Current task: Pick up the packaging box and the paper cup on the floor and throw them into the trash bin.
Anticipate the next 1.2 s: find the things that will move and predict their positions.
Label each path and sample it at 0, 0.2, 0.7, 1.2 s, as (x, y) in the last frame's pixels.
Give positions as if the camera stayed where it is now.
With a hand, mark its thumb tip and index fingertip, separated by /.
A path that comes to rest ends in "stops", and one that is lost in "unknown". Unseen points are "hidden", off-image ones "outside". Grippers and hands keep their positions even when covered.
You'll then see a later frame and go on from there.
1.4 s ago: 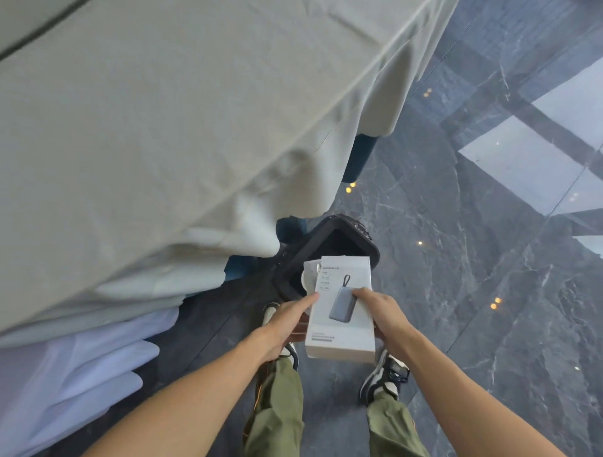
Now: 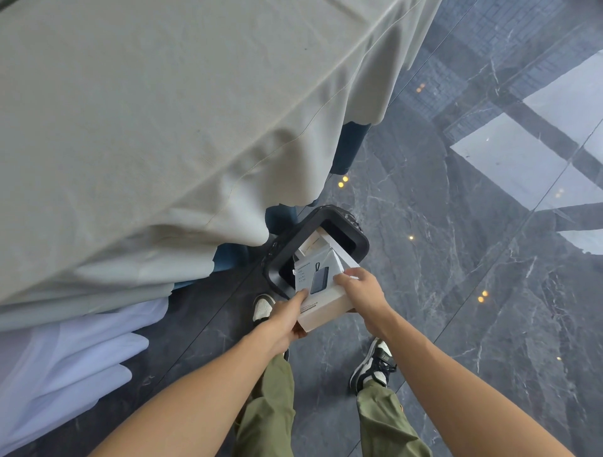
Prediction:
white power bank packaging box: (321, 288) (318, 287) (310, 288) (314, 271)
right hand: (338, 276)/(342, 273) (343, 267)/(340, 273) (342, 281)/(343, 286) (352, 257)/(360, 257)

